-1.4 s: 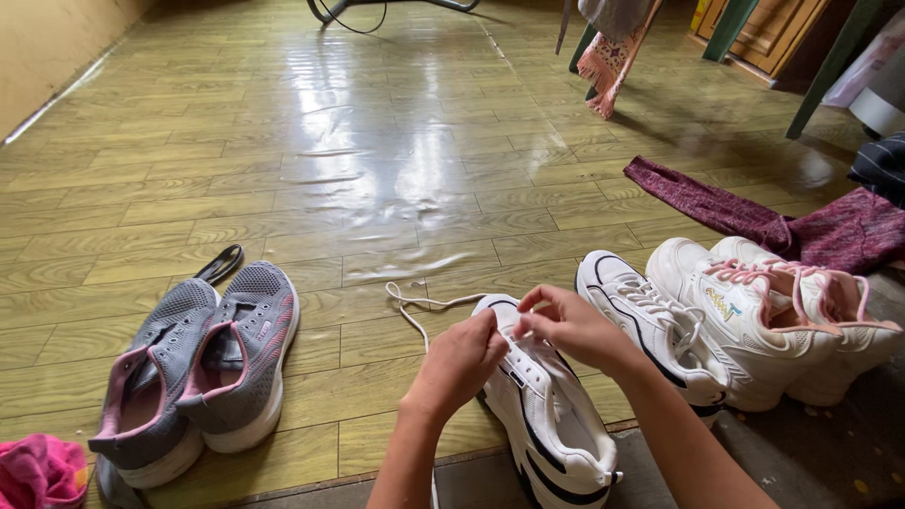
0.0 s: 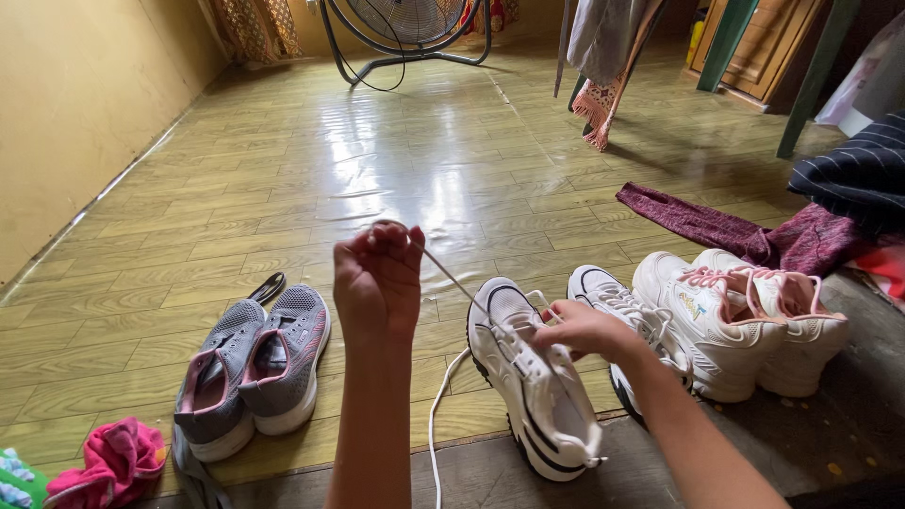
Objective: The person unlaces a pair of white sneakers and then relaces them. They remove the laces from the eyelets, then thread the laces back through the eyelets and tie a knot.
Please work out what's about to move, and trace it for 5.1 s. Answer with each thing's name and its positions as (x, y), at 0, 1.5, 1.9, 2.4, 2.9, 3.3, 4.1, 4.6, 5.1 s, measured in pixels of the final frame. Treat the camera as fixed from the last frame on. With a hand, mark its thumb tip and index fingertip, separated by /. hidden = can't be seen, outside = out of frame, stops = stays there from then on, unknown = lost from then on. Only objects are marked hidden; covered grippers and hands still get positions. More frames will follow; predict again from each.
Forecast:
white sneaker with black stripes: (534, 385) (516, 397) (512, 405) (502, 407) (502, 407) (500, 418) (497, 442) stops
white shoelace: (467, 294) (484, 340) (449, 312) (438, 319) (438, 326) (405, 307) (438, 299) (458, 298) (457, 305)
left hand: (361, 235)/(368, 244) (448, 327)/(452, 353) (344, 253)/(363, 279) (361, 232)/(361, 257) (326, 185)/(368, 163) (281, 157)/(312, 128) outside outside outside
right hand: (531, 336)/(540, 322) (488, 365)/(491, 326) (491, 361)/(512, 357) (524, 282)/(513, 284) (536, 157)/(524, 175) (459, 338)/(461, 359) (570, 49)/(542, 76) outside outside

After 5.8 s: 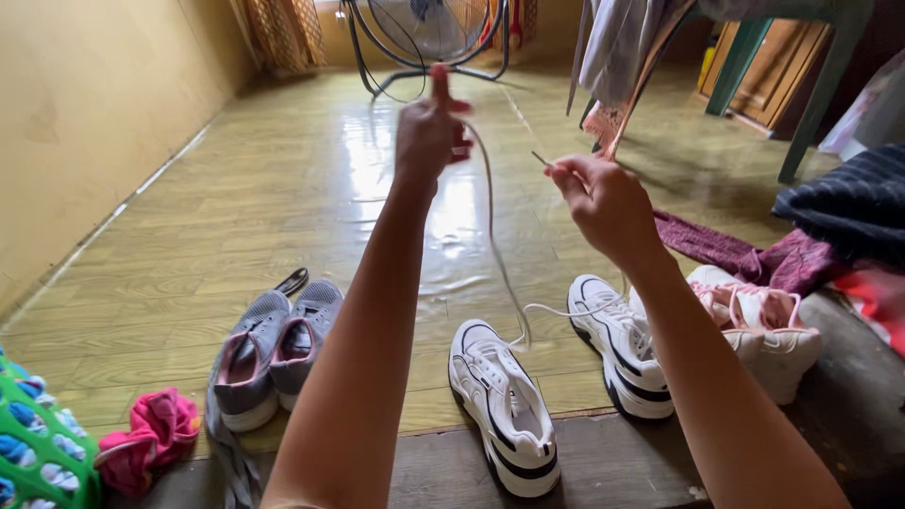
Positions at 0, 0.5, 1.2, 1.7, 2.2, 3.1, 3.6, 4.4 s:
white sneaker with black stripes: (502, 407) (500, 358) (501, 352) (505, 364) (502, 367) (507, 399) (508, 391) (508, 391)
white shoelace: (518, 314) (489, 340) (488, 335) (484, 336) (479, 334) (434, 322) (472, 355) (507, 290)
left hand: (443, 65)/(465, 105) (515, 371)/(477, 365) (492, 369)/(486, 354) (481, 372)/(484, 355) (464, 310)/(469, 313) (482, 354)/(487, 353) (448, 350)/(468, 352) (488, 304)/(493, 318)
right hand: (553, 168)/(549, 168) (513, 329)/(514, 329) (518, 335)/(518, 330) (502, 355)/(497, 350) (484, 340)/(475, 325) (411, 243)/(392, 248) (492, 317)/(503, 316) (615, 228)/(580, 244)

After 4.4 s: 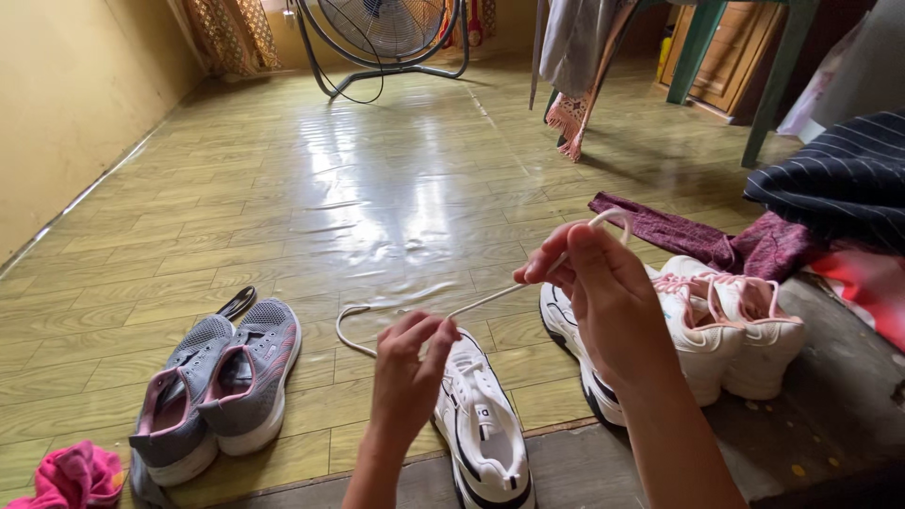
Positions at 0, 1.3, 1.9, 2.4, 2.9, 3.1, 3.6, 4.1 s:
white shoelace: (467, 308) (481, 358) (484, 360) (502, 344) (469, 369) (473, 366) (471, 368) (466, 384)
left hand: (447, 324)/(455, 338) (487, 363)/(482, 366) (488, 363)/(486, 359) (494, 384)/(462, 355) (483, 398)/(429, 350) (476, 397)/(424, 355) (471, 388)/(475, 383) (471, 406)/(471, 391)
right hand: (584, 230)/(545, 252) (507, 369)/(498, 359) (501, 357)/(491, 362) (664, 243)/(638, 264) (495, 365)/(493, 352) (511, 342)/(514, 347) (502, 361)/(498, 356) (481, 405)/(482, 397)

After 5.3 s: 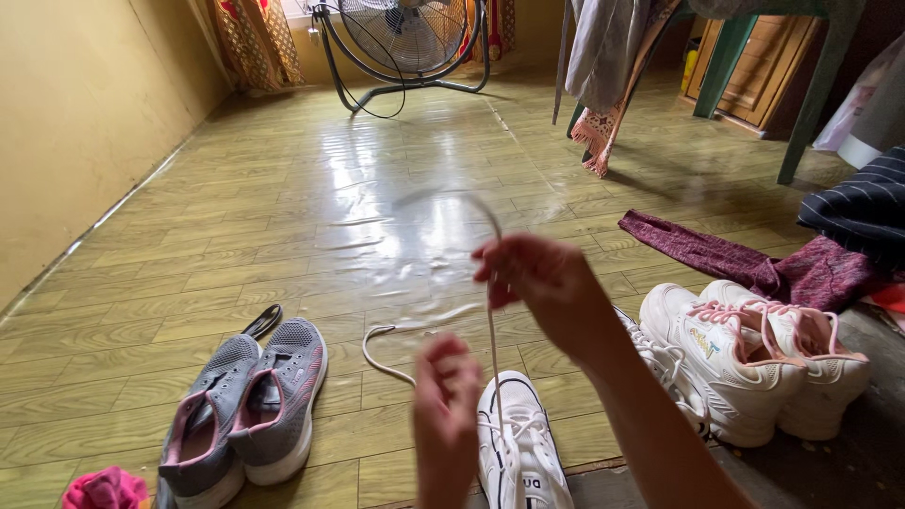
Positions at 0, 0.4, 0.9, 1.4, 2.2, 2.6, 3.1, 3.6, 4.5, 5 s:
white sneaker with black stripes: (520, 452) (532, 465) (525, 478) (525, 478) (525, 478) (525, 478) (525, 478) (542, 460) (536, 438) (540, 436)
white shoelace: (496, 382) (490, 393) (480, 427) (486, 427) (509, 455) (457, 375) (518, 436) (441, 422) (525, 396) (535, 398)
left hand: (471, 368)/(461, 346) (531, 444)/(502, 401) (436, 391)/(455, 392) (421, 414)/(423, 416) (536, 291)/(547, 317) (416, 221)/(424, 226) (484, 318)/(504, 305) (541, 418)/(538, 417) (531, 407)/(515, 378) (534, 407)/(507, 364)
right hand: (496, 265)/(481, 267) (493, 196)/(466, 201) (449, 346)/(455, 357) (470, 356)/(468, 365) (526, 350)/(514, 313) (482, 432)/(476, 416) (565, 405)/(560, 380) (554, 438)/(545, 415) (552, 411)/(540, 399) (560, 377)/(554, 382)

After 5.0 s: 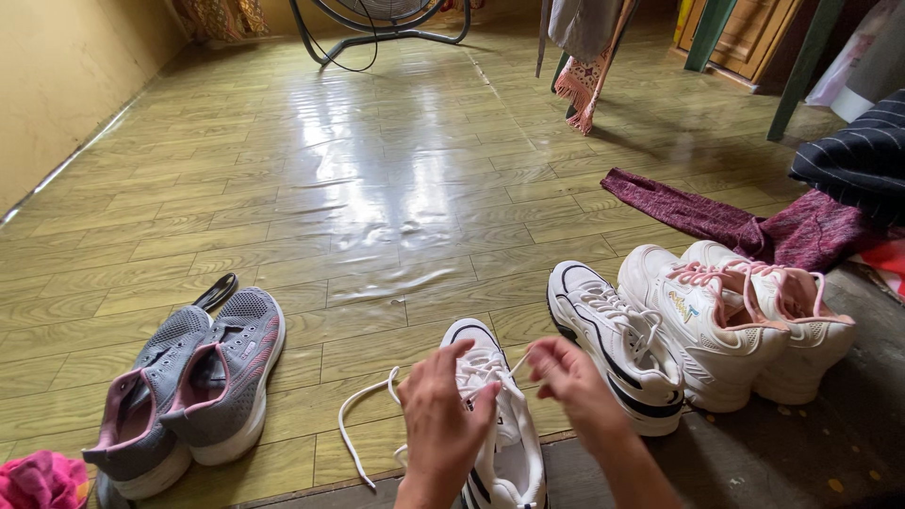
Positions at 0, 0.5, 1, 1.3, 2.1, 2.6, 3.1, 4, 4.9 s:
white sneaker with black stripes: (502, 421) (495, 440) (489, 439) (489, 443) (485, 444) (484, 436) (489, 449) outside (496, 446)
white shoelace: (502, 375) (545, 401) (503, 414) (461, 396) (460, 387) (464, 390) (394, 413) (413, 472) (491, 390)
left hand: (498, 387)/(470, 341) (490, 419)/(455, 380) (474, 408)/(463, 402) (456, 405)/(475, 401) (443, 397)/(464, 409) (393, 364)/(411, 373) (134, 270)/(164, 258) (378, 266)/(423, 265) (495, 412)/(491, 411)
right hand: (530, 353)/(524, 357) outside (544, 303)/(542, 278) (473, 396)/(465, 361) (459, 397)/(469, 356) (510, 357)/(504, 349) (468, 355)/(465, 349) (402, 337)/(407, 326) (513, 414)/(511, 386)

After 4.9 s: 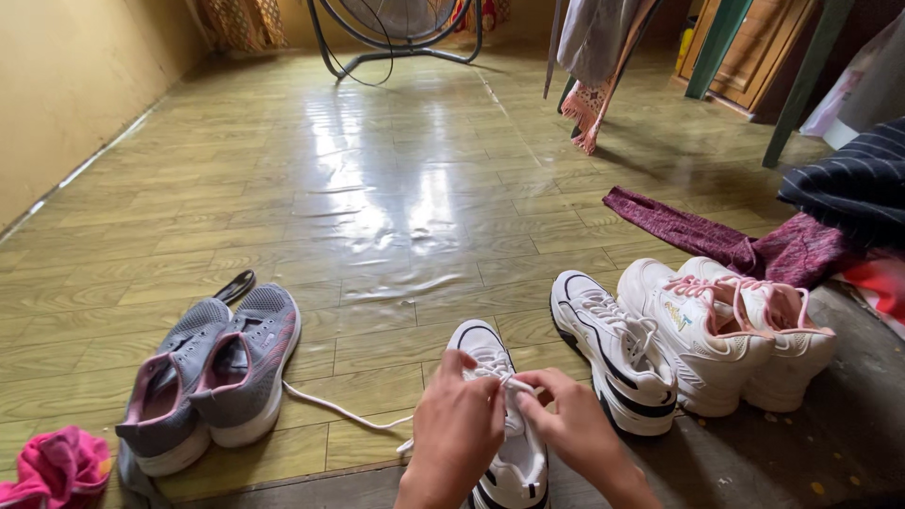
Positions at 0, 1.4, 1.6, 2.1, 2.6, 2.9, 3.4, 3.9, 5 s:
white sneaker with black stripes: (506, 421) (504, 417) (508, 415) (512, 417) (509, 427) (503, 437) (498, 441) (494, 438) (491, 439)
white shoelace: (501, 378) (505, 372) (508, 372) (509, 374) (533, 370) (554, 381) (477, 390) (473, 384) (466, 389)
left hand: (504, 395)/(500, 395) (517, 393)/(512, 391) (516, 390)/(515, 387) (516, 386)/(514, 381) (509, 411)/(462, 361) (499, 412)/(468, 392) (472, 401)/(480, 403) (468, 392)/(481, 400) (350, 342)/(374, 350)
right hand: (519, 400)/(517, 377) (534, 385)/(523, 384) (532, 394)/(523, 383) (532, 379)/(516, 384) (690, 236)/(680, 243) (858, 137)/(865, 130) (488, 391)/(483, 387) (482, 398)/(486, 386) (497, 350)/(489, 343)

